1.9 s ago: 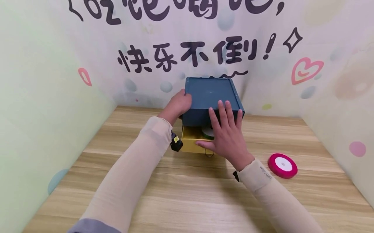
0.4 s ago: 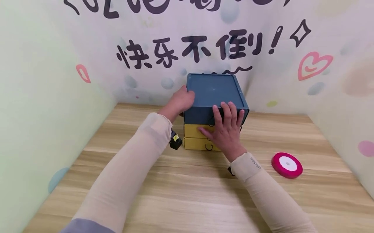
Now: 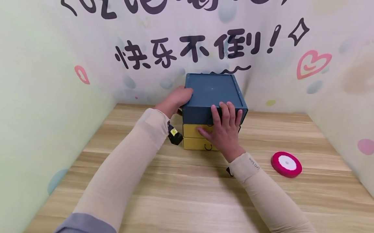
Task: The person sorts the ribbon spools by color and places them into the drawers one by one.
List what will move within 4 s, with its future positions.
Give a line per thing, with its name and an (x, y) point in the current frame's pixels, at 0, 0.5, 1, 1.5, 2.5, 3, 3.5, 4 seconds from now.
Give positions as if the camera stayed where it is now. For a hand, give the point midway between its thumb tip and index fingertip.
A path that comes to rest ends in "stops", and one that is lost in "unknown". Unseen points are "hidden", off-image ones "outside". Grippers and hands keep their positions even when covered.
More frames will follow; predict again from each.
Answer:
right hand: (203, 119) (204, 119) (204, 119) (214, 121) (217, 148) (205, 149) (202, 148) (201, 150)

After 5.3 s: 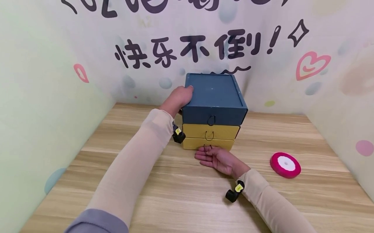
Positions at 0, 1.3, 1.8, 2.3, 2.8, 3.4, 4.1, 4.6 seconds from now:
yellow plastic drawer: (209, 144) (208, 146) (208, 146) (208, 148) (209, 152) (208, 154) (209, 157) (210, 160)
right hand: (202, 150) (201, 153) (202, 154) (201, 159) (201, 168) (201, 172) (202, 180) (203, 186)

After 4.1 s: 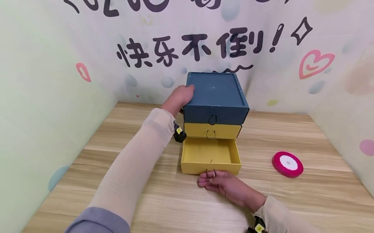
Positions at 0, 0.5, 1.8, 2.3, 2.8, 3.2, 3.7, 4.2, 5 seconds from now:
yellow plastic drawer: (211, 157) (211, 160) (212, 164) stops
right hand: (204, 179) (205, 185) (205, 195) (205, 196) (206, 197) (206, 199) (205, 200) (204, 203) (208, 198)

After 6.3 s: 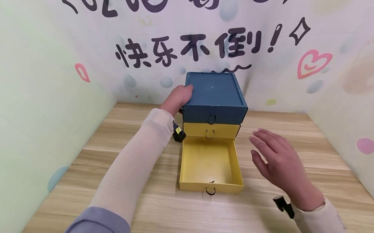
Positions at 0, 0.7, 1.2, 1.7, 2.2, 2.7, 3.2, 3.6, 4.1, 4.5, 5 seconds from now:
pink-red ribbon spool: (286, 163) (286, 163) (286, 163) (287, 163) (286, 163) (280, 159) (271, 157) (261, 156) (244, 158) (232, 160) (223, 156)
right hand: (251, 144) (268, 145) (275, 157) (276, 161) (275, 162) (269, 158) (258, 156) (250, 155) (237, 161) (225, 163) (216, 159)

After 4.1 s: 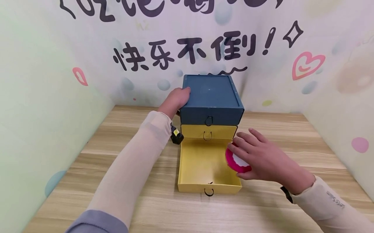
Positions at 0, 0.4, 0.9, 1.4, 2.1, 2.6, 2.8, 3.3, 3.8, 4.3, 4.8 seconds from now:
pink-red ribbon spool: (240, 159) (228, 161) (220, 157) (217, 158) (213, 159) (212, 158) (211, 158) (209, 158) (208, 159) (205, 160) (202, 151)
right hand: (234, 161) (223, 164) (214, 160) (212, 161) (207, 162) (206, 161) (205, 160) (203, 161) (203, 162) (203, 162) (204, 169)

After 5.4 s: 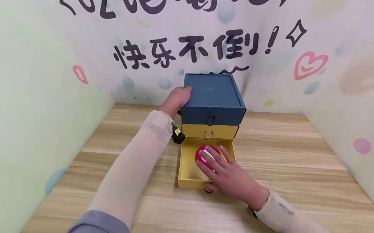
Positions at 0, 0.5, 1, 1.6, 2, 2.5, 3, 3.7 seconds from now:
yellow plastic drawer: (209, 164) (209, 160) (210, 156) (209, 152) (208, 148) (208, 147) stops
right hand: (200, 174) (201, 163) (203, 153) (202, 146) (204, 141) (209, 139) (209, 137) (209, 136)

